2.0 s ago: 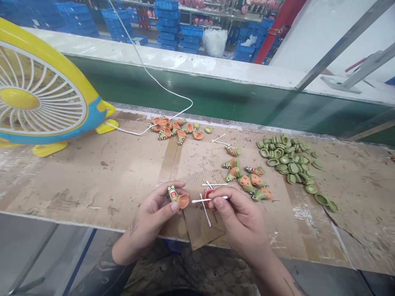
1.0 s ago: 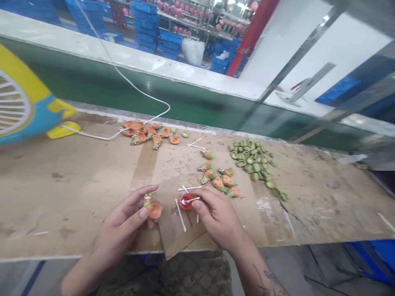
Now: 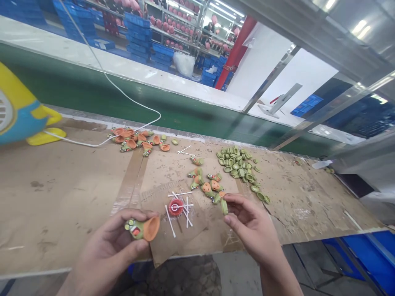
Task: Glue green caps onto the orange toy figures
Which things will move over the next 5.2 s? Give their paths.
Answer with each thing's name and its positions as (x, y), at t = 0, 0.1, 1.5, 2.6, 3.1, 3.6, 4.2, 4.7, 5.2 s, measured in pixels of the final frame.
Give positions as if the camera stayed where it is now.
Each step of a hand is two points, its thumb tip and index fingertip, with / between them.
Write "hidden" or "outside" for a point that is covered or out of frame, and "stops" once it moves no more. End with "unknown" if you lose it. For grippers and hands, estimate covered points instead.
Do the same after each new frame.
orange and green toy figure: (144, 229) (154, 239) (155, 250) (148, 245) (218, 184) (212, 172) stops
orange and green toy figure: hidden hidden hidden hidden hidden (156, 142) (155, 218) (156, 224) (155, 218)
green oval cap: (224, 206) (207, 222) (168, 244) (144, 246) (219, 182) hidden hidden hidden hidden
white cotton swab: (183, 206) (183, 206) (183, 206) (183, 206) (183, 206) (183, 206) (186, 206) (170, 220) (185, 205)
left hand: (150, 236)/(146, 220) (158, 249)/(152, 233) (165, 257)/(164, 244) (148, 243)/(157, 236) (154, 198)/(154, 193) (153, 157)/(158, 149) (159, 222)/(158, 212) (160, 225)/(159, 219) (156, 224)/(160, 212)
right hand: (222, 212)/(221, 200) (207, 230)/(207, 213) (171, 251)/(164, 237) (159, 270)/(162, 230) (211, 189)/(215, 178) (195, 212)/(187, 202) (189, 207)/(183, 210) (174, 217)/(169, 224) (186, 203)/(181, 209)

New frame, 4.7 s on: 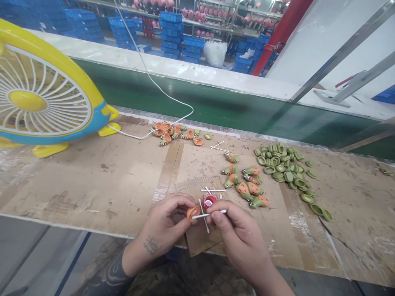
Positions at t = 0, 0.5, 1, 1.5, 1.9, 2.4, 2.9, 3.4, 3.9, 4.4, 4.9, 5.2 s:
orange and green toy figure: (193, 214) (192, 209) (193, 210) (192, 210) (189, 206) (189, 208) (189, 211) (186, 204) (188, 207) stops
white cotton swab: (209, 214) (221, 201) (220, 209) (215, 210) (216, 202) (219, 207) (212, 207) (215, 203) (215, 211) (212, 209) (224, 201) (218, 200)
left hand: (196, 216)/(196, 210) (193, 214)/(196, 204) (194, 216)/(196, 204) (191, 215)/(196, 199) (190, 210)/(193, 192) (190, 215)/(195, 203) (192, 217)/(195, 207) (187, 207)/(188, 191) (189, 210)/(191, 189) (189, 209)/(192, 191) (189, 206)/(192, 194) (188, 202)/(190, 193)
right hand: (213, 212)/(206, 218) (223, 200)/(216, 204) (226, 208)/(219, 213) (221, 211)/(215, 215) (216, 202)/(210, 207) (222, 207)/(215, 210) (215, 207)/(209, 212) (217, 201)/(209, 206) (220, 211)/(212, 214) (215, 208)/(208, 214) (224, 202)/(218, 205) (273, 178)/(273, 169)

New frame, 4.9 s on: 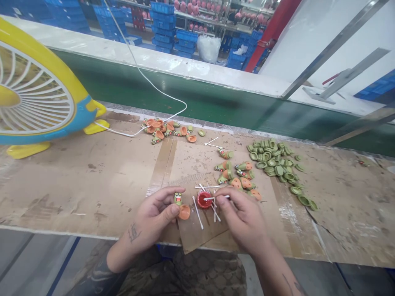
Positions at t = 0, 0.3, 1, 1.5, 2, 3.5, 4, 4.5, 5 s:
orange and green toy figure: (181, 208) (180, 207) (179, 205) (177, 210) (175, 218) (161, 215) (162, 211) (157, 213) (163, 218)
green oval cap: hidden hidden (262, 204) (186, 210) (182, 217) (157, 213) (161, 209) (155, 210) (163, 217)
left hand: (180, 204)/(183, 192) (179, 200)/(181, 191) (183, 206)/(181, 189) (180, 226)/(174, 206) (179, 237)/(169, 216) (150, 213)/(164, 221) (147, 205)/(163, 219) (141, 203)/(159, 215) (145, 206)/(171, 214)
right hand: (215, 198)/(209, 202) (262, 173)/(263, 165) (261, 211)/(261, 199) (192, 219)/(187, 207) (193, 222)/(181, 217) (161, 221)/(151, 221) (159, 216)/(155, 216) (151, 220)/(149, 215) (159, 229)/(150, 221)

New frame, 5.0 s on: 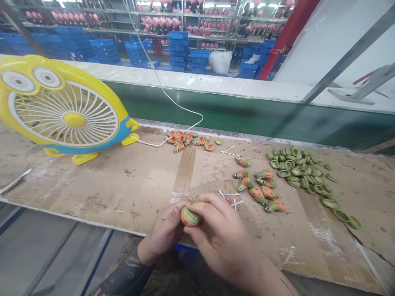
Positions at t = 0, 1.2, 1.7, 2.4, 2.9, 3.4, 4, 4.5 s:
orange and green toy figure: (189, 218) (289, 198) stops
orange and green toy figure: hidden hidden hidden hidden hidden (176, 145) (207, 217) (208, 219)
white cotton swab: (230, 204) (230, 204) (230, 204) (230, 204) (230, 204) (230, 204) (231, 202) (235, 215)
left hand: (176, 205)/(197, 214) (208, 150)/(210, 147) (193, 141)/(189, 134) (205, 143)/(201, 140) (182, 131)/(181, 129) (176, 144)/(176, 150) (208, 221)/(210, 210) (209, 221)/(209, 213)
right hand: (188, 226)/(181, 217) (304, 198)/(299, 194) (305, 199)/(301, 195) (300, 198)/(296, 198) unknown

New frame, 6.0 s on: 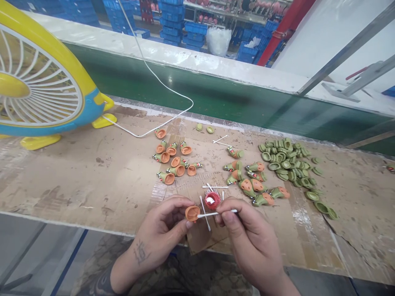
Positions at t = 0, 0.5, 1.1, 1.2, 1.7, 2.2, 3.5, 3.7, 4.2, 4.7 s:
white cotton swab: (217, 213) (223, 208) (226, 204) (221, 209) (212, 209) (221, 198) (209, 212) (224, 201) (221, 198) (207, 213)
left hand: (194, 218)/(196, 207) (188, 211)/(191, 201) (192, 217)/(192, 208) (192, 220)/(193, 210) (192, 223)/(195, 209) (191, 216)/(189, 206) (187, 209)/(191, 191) (186, 207)/(192, 191) (185, 207)/(191, 192) (187, 208)/(193, 195)
right hand: (224, 215)/(217, 217) (230, 208)/(222, 212) (232, 204)/(225, 205) (228, 211)/(221, 211) (217, 208)/(212, 215) (225, 198)/(218, 202) (214, 210)/(208, 217) (230, 202)/(223, 205) (226, 196)/(220, 201) (211, 212)/(205, 222)

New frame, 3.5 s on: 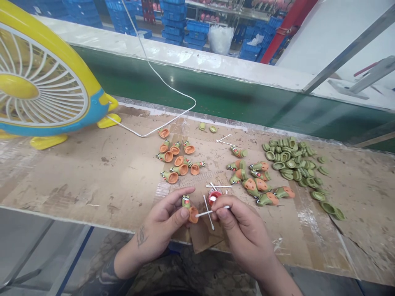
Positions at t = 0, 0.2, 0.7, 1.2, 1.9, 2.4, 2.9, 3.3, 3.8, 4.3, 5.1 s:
orange and green toy figure: (190, 210) (190, 210) (190, 211) (191, 213) (189, 210) (188, 211) (190, 212) (190, 212) (184, 223) (186, 230) (186, 228)
green oval cap: hidden hidden hidden hidden hidden (295, 198) (272, 227) (271, 227) (200, 222) (197, 228) (188, 222)
white cotton swab: (212, 210) (227, 199) (225, 196) (210, 212) (224, 194) stops
left hand: (190, 207)/(194, 190) (190, 206)/(195, 190) (189, 205)/(195, 190) (191, 206)/(196, 193) (188, 200)/(191, 194) (189, 199)/(189, 196) (190, 203)/(192, 197) (191, 206)/(192, 195) (194, 240)/(187, 218) (197, 251)/(188, 226) (187, 232)/(187, 219)
right hand: (218, 209)/(212, 216) (233, 201)/(226, 203) (229, 195)/(223, 200) (215, 211)/(209, 220) (299, 177)/(298, 171) (296, 201)/(290, 188) (274, 219)/(283, 232) (275, 234)/(268, 224) (204, 231)/(202, 221) (203, 235)/(195, 228) (197, 235)/(188, 219)

